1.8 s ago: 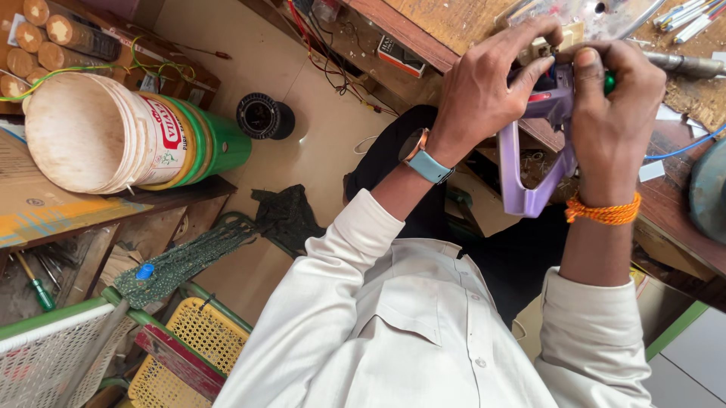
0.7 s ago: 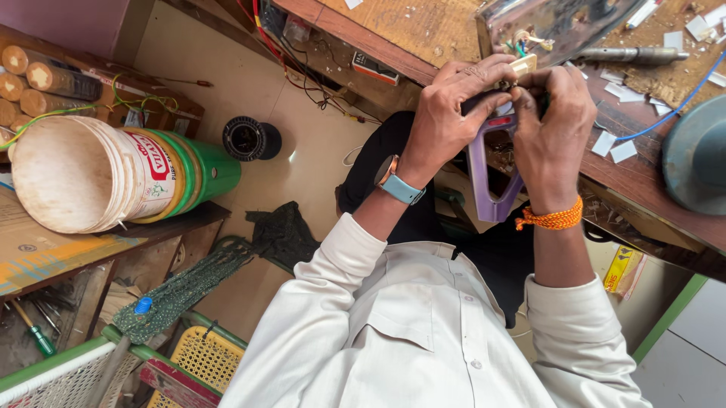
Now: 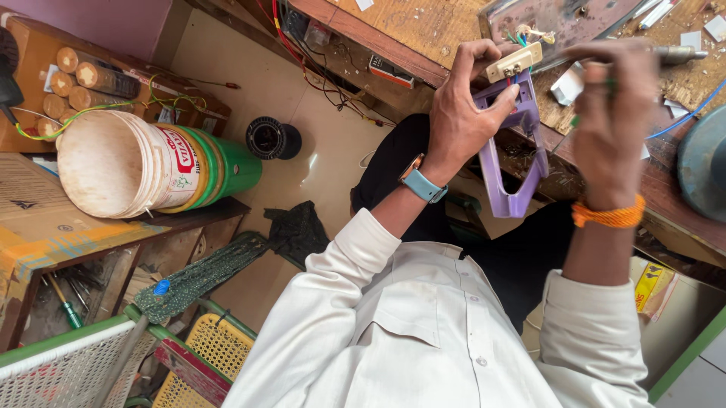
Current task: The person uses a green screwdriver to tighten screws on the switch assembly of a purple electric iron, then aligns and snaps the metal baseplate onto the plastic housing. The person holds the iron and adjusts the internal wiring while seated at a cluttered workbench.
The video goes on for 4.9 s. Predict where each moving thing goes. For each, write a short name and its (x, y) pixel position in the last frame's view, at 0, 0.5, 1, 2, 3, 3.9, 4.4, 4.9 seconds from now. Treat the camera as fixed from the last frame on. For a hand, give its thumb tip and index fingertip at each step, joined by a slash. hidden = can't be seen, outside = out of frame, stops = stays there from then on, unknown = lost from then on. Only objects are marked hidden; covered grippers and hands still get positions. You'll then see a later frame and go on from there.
purple plastic iron handle: (510, 145) (505, 143) (500, 153) (510, 156) (533, 147) (519, 149) stops
green screwdriver: (607, 82) (629, 135) (673, 125) (558, 117) (517, 95) (520, 89) (493, 95) (481, 84)
left hand: (516, 88)/(496, 53) (511, 86)/(517, 49) (506, 88)/(513, 62) (512, 89)/(521, 65) (523, 85)/(525, 59) (514, 83)/(516, 59) (513, 85)/(515, 57) (512, 82)/(512, 53)
right hand: (594, 54)/(578, 53) (612, 129)/(654, 120) (647, 138)/outside (550, 109)/(573, 98) (531, 101)/(530, 76) (529, 94)/(518, 74) (510, 118)/(485, 100) (507, 106)/(488, 89)

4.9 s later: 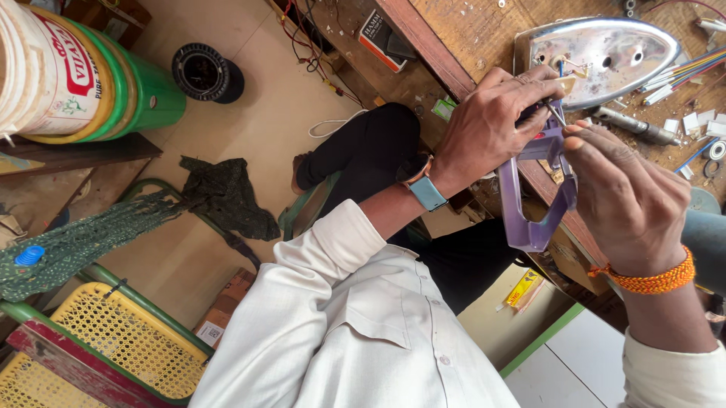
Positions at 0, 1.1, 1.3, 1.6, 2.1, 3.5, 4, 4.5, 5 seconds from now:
purple plastic iron handle: (535, 184) (524, 178) (516, 191) (517, 190) (507, 181) (498, 174) (500, 168) (492, 168) (486, 167)
cream rectangular switch: (558, 87) (533, 97) (539, 113) (536, 113) (524, 108) (548, 166) (549, 154) (512, 147) (512, 139)
green screwdriver: (564, 127) (694, 150) stops
left hand: (549, 115)/(558, 86) (533, 113)/(534, 72) (528, 122)/(530, 67) (479, 169)/(462, 122) (495, 193)/(483, 144) (485, 197)/(465, 136) (480, 192)/(476, 141) (492, 193)/(472, 122) (482, 156)/(485, 117)
right hand: (567, 151)/(574, 137) (609, 211)/(591, 174) (521, 195)/(562, 159) (545, 193)/(579, 166) (588, 189)/(618, 153) (553, 160)/(549, 147) (552, 164)/(562, 136) (515, 147)/(527, 123) (510, 147)/(518, 139)

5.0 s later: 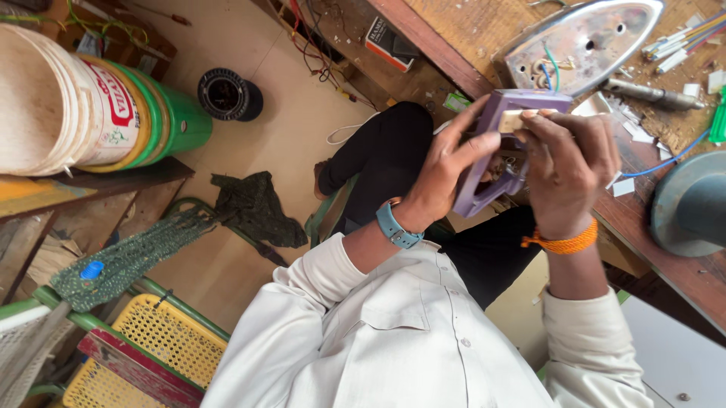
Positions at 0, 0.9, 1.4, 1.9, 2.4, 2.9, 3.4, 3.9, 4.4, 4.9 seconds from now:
purple plastic iron handle: (499, 150) (484, 162) (491, 148) (489, 147) (439, 125) (438, 118) (464, 116) (473, 117) stops
cream rectangular switch: (522, 120) (492, 126) (495, 134) (493, 126) (425, 90) (427, 79) (465, 78) (477, 88) stops
small metal screw: hidden hidden hidden hidden hidden hidden hidden (548, 105) (525, 109) (501, 115)
left hand: (494, 140)/(495, 102) (476, 125)/(480, 109) (500, 144)/(476, 97) (500, 133)/(483, 95) (435, 95)/(435, 66) (430, 86)/(431, 74) (471, 93)/(450, 57) (482, 102)/(451, 51) (476, 99)/(462, 75) (479, 97)/(466, 55)
right hand: (521, 127)/(528, 119) (556, 132)/(557, 126) (514, 131)/(531, 129) (610, 90)/(619, 87) (653, 49)/(666, 21) (645, 3)/outside (693, 11)/(698, 7) (559, 102)/(556, 109) (530, 106)/(530, 106) (505, 112)/(512, 118)

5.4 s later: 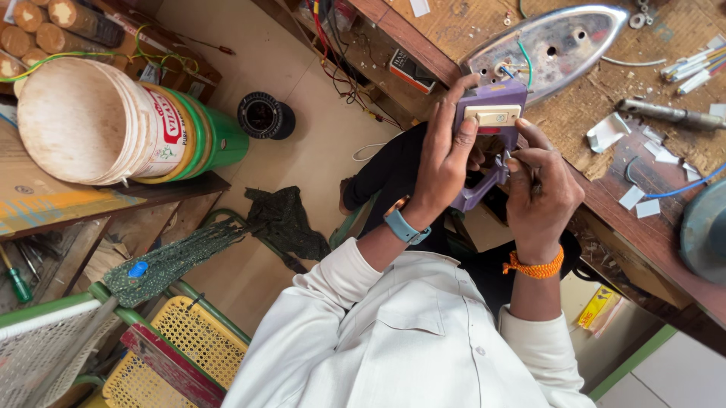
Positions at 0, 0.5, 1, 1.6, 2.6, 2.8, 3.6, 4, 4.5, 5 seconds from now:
purple plastic iron handle: (488, 143) (490, 146) (498, 144) (499, 143) (508, 139) (509, 141) (486, 156) (494, 153) stops
cream rectangular switch: (492, 116) (493, 120) (510, 123) (502, 123) (514, 122) (516, 122) (496, 125) (500, 120) (506, 122) (508, 122)
green screwdriver: hidden hidden hidden hidden hidden hidden outside outside (599, 176) (602, 184)
small metal screw: (507, 156) (554, 153) (573, 157) (586, 157) hidden hidden hidden hidden hidden hidden
left hand: (470, 117)/(471, 82) (472, 115)/(477, 90) (498, 132)/(484, 87) (478, 126)/(484, 92) (491, 126)/(499, 106) (495, 126)/(501, 106) (473, 126)/(479, 111) (480, 120)/(485, 101) (488, 120)/(492, 101) (489, 120)/(492, 100)
right hand: (513, 153)/(521, 156) (559, 153)/(557, 156) (582, 161)/(576, 166) (596, 159)/(586, 169) (537, 129)/(544, 139) (534, 128)/(551, 134) outside outside (605, 159)/(678, 136) (613, 163)/(644, 141)

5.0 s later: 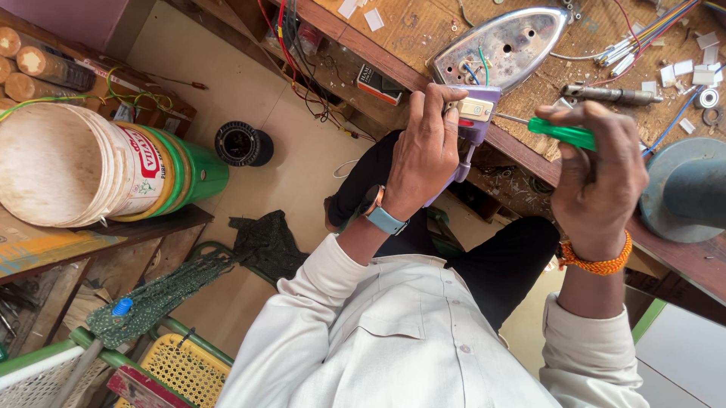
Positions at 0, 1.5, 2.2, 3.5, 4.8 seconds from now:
purple plastic iron handle: (468, 138) (463, 146) (461, 141) (443, 146) (436, 141)
cream rectangular switch: (473, 110) (472, 101) (469, 96) (453, 103) (430, 115)
green screwdriver: (556, 131) (531, 119) (527, 120) (670, 198) (691, 71)
left hand: (456, 110)/(457, 92) (453, 101)/(454, 88) (450, 93)/(451, 80) (435, 109)/(437, 94) (417, 116)/(416, 106)
right hand: (567, 129)/(588, 102) (508, 127)/(532, 77) (512, 130)/(517, 90) (641, 187)/(653, 165) (663, 59)/(661, 53)

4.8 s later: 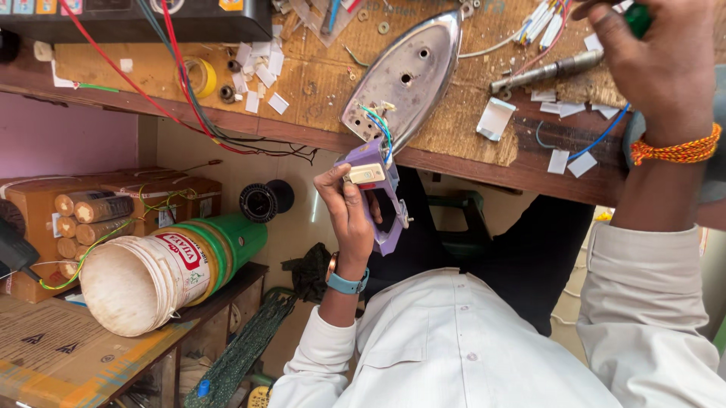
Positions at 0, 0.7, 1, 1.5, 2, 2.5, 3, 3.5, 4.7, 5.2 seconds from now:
cream rectangular switch: (364, 175) (370, 172) (373, 172) (380, 167) (375, 171) (379, 169) (374, 165) (373, 168) (375, 170) (366, 172)
green screwdriver: (635, 20) (549, 68) hidden hidden hidden (431, 146) (428, 166) (670, 76) (416, 173) (364, 219)
left hand: (349, 183)/(349, 170) (355, 185)/(353, 168) (367, 187)/(344, 160) (385, 183)/(339, 152) (390, 186)/(341, 157) (363, 179)/(347, 147) (351, 171)/(344, 151) (354, 180)/(345, 146) (360, 179)/(345, 151) (361, 177)/(344, 152)
right hand: (594, 20)/(591, 12) (519, 71)/(515, 58) (519, 58)/(523, 55) (385, 172)/(384, 159) (376, 180)/(376, 159) (416, 148)/(393, 95) (435, 152)/(434, 137) (714, 71)/(702, 64) (385, 175)/(420, 164) (355, 210)/(332, 190)

